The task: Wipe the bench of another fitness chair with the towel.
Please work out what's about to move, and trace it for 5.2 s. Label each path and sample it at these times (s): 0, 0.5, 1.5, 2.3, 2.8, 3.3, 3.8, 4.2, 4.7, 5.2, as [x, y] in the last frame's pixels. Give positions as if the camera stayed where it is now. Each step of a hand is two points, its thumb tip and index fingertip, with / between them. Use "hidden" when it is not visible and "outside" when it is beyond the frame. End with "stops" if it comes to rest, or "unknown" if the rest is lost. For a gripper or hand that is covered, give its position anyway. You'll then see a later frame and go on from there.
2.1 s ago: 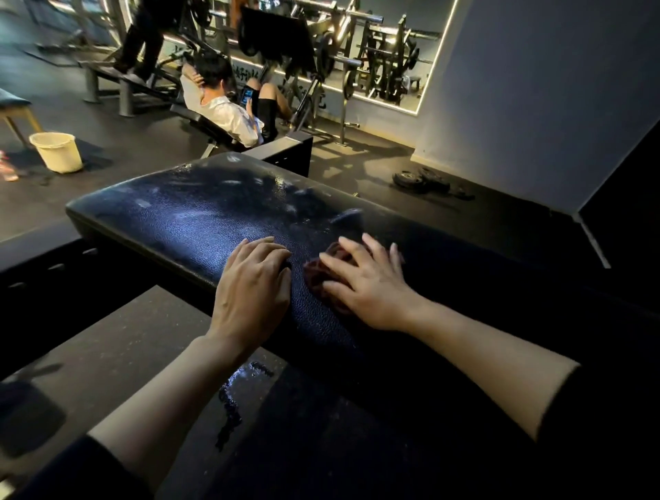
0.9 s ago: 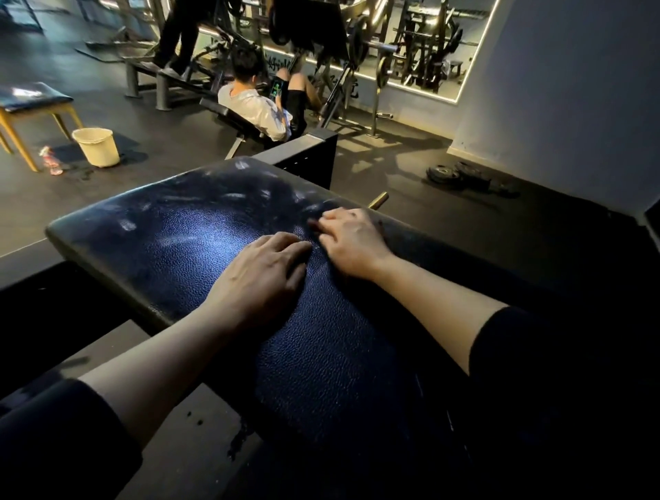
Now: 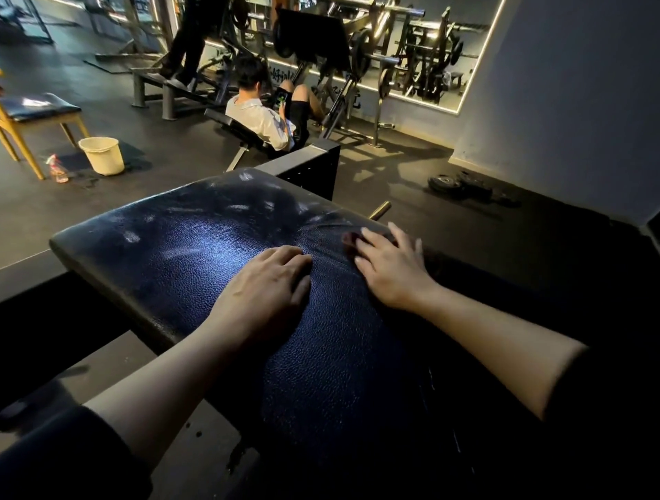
dark reddish-brown towel: [369, 254] [388, 276] [386, 278] [387, 279] [430, 329] [427, 375] [426, 327] [434, 322] [389, 297] [372, 287]
left hand: [315, 275]/[311, 264] [315, 277]/[314, 261] [387, 327]/[390, 274] [337, 311]/[333, 253] [332, 310]/[330, 291] [345, 338]/[342, 316] [338, 335]/[337, 305] [311, 305]/[306, 278] [276, 267]/[267, 247] [284, 269]/[278, 234]
right hand: [355, 253]/[353, 236] [389, 300]/[386, 252] [382, 291]/[380, 276] [379, 301]/[379, 257] [416, 358]/[392, 318] [372, 398]/[370, 332] [380, 305]/[388, 271] [391, 282]/[407, 253] [335, 265]/[348, 232] [321, 262]/[331, 231]

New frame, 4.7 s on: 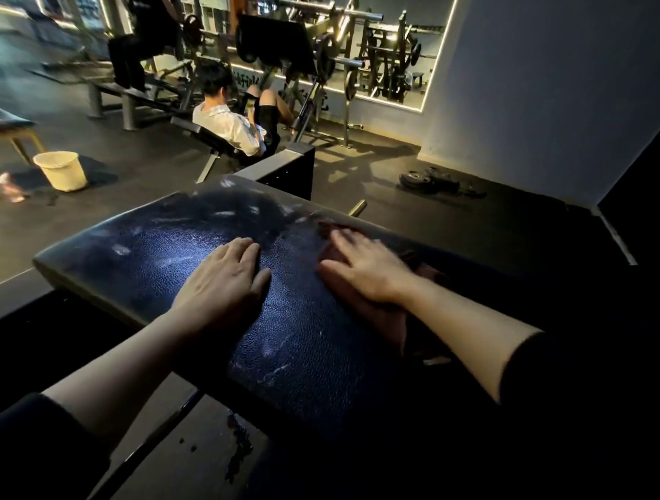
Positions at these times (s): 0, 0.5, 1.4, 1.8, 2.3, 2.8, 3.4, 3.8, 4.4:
dark reddish-brown towel: [376, 287] [360, 279] [416, 315] [436, 327] [462, 317] [452, 314] [392, 295] [378, 278] [366, 279]
left hand: [270, 267]/[257, 249] [277, 268]/[267, 236] [359, 317]/[336, 266] [368, 320]/[346, 267] [412, 333]/[395, 278] [378, 311]/[357, 256] [309, 297]/[295, 250] [308, 290]/[294, 249] [304, 291]/[282, 236]
right hand: [324, 262]/[333, 230] [311, 260]/[317, 230] [378, 288]/[377, 255] [388, 295]/[385, 261] [419, 276]/[424, 250] [402, 274]/[406, 247] [347, 293]/[341, 257] [326, 251]/[332, 224] [321, 265]/[320, 234]

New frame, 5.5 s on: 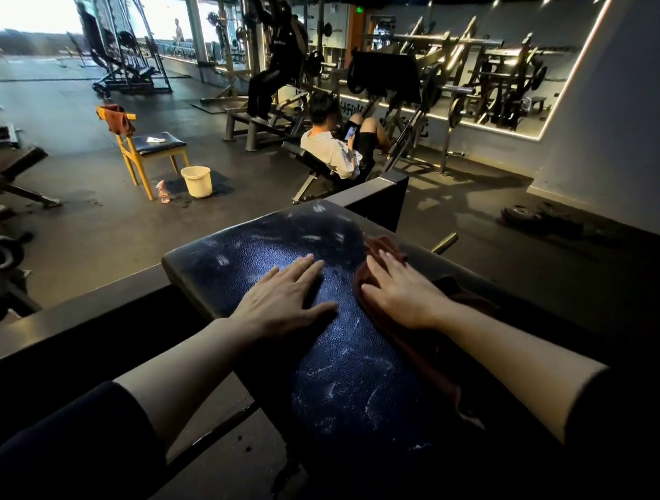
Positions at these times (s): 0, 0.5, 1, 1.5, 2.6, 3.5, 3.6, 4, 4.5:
dark reddish-brown towel: [412, 311] [380, 272] [370, 273] [357, 257] [350, 269] [332, 253] [332, 261] [321, 242] [323, 239]
left hand: [343, 305]/[324, 256] [314, 273]/[301, 235] [312, 268]/[304, 233] [310, 242]/[302, 217] [252, 247]/[272, 223] [253, 246]/[271, 218] [255, 248]/[271, 217] [255, 248]/[273, 219] [258, 248]/[267, 218]
right hand: [362, 281]/[370, 252] [341, 243]/[351, 221] [330, 249]/[337, 226] [320, 226]/[326, 207] [311, 240]/[318, 218] [294, 221]/[302, 207] [292, 232]/[297, 214] [290, 216]/[300, 203] [283, 215]/[294, 202]

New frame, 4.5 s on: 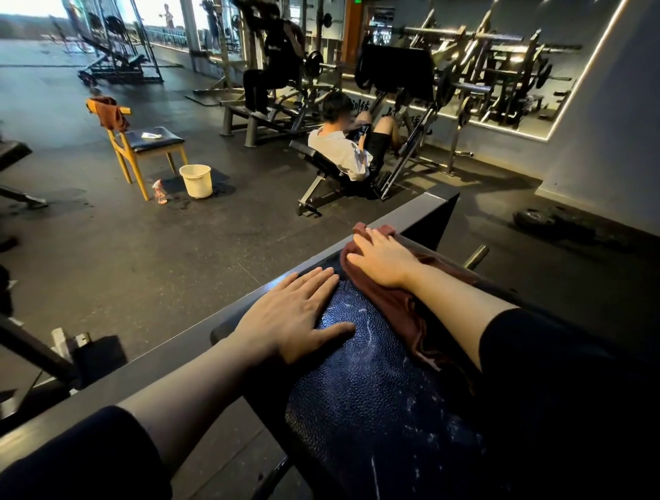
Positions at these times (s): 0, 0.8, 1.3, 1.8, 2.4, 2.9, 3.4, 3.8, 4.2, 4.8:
dark reddish-brown towel: [398, 285] [458, 351] [391, 319] [413, 301] [460, 326] [502, 355] [458, 371] [538, 441] [351, 334] [341, 346]
left hand: [356, 326]/[342, 266] [351, 329]/[330, 264] [351, 329]/[330, 265] [348, 322]/[332, 263] [356, 313]/[331, 266] [412, 356]/[390, 298] [416, 377]/[391, 300] [418, 425]/[397, 323] [302, 339]/[285, 278] [282, 393]/[231, 313]
right hand: [349, 255]/[356, 235] [408, 306]/[400, 269] [338, 292]/[334, 260] [361, 263]/[371, 239] [412, 281]/[424, 255] [472, 315]/[477, 281] [398, 338]/[404, 295] [439, 408]/[439, 332] [290, 302]/[302, 262] [278, 314]/[291, 268]

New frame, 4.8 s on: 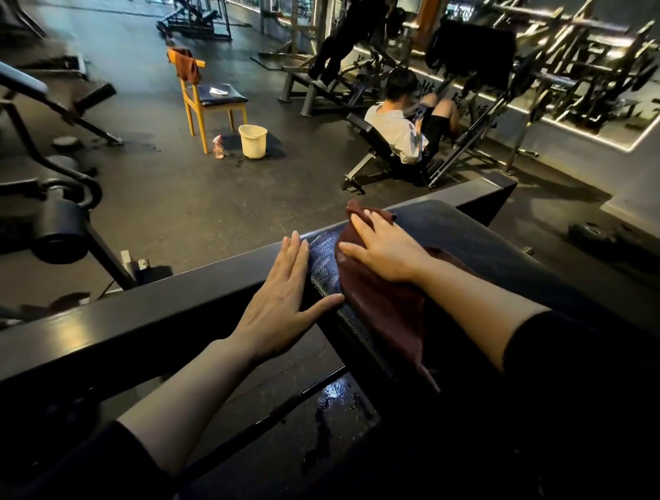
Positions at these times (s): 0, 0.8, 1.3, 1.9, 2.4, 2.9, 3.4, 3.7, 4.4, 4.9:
dark reddish-brown towel: [386, 285] [338, 285] [362, 311] [398, 343] [394, 346] [347, 301] [444, 300] [463, 314] [459, 260] [448, 276]
left hand: [344, 294]/[306, 233] [288, 291]/[274, 245] [290, 302]/[274, 254] [314, 304]/[295, 254] [321, 289]/[306, 253] [303, 292]/[290, 249] [351, 302]/[339, 266] [379, 293]/[371, 256] [405, 272]/[394, 247] [402, 273]/[428, 245]
right hand: [339, 245]/[353, 213] [289, 248]/[291, 225] [299, 287]/[286, 243] [352, 315]/[342, 268] [342, 339]/[331, 280] [301, 269]/[300, 231] [383, 275]/[399, 239] [445, 275]/[433, 252] [448, 221]/[470, 214] [437, 233]/[445, 220]

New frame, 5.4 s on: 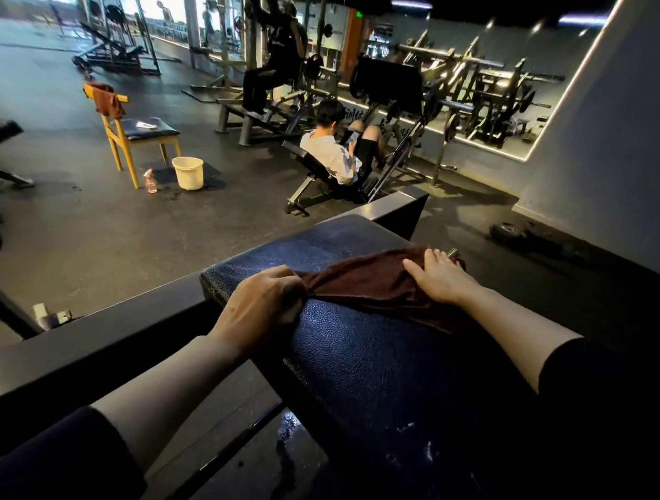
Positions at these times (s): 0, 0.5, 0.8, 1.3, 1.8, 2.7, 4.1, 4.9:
dark reddish-brown towel: [390, 282] [388, 290] [358, 276] [346, 256] [280, 262] [286, 301] [314, 348] [506, 456]
left hand: [306, 295]/[302, 304] [285, 278]/[281, 266] [274, 277]/[265, 268] [278, 288]/[268, 268] [200, 302]/[198, 268] [217, 325]/[209, 291] [283, 410]/[266, 348] outside/[423, 457]
right hand: [406, 261]/[432, 249] [348, 286]/[367, 253] [302, 275]/[323, 242] [289, 256]/[310, 227] [223, 258]/[238, 230] [239, 324]/[228, 276] [283, 380]/[262, 323] [465, 489]/[443, 414]

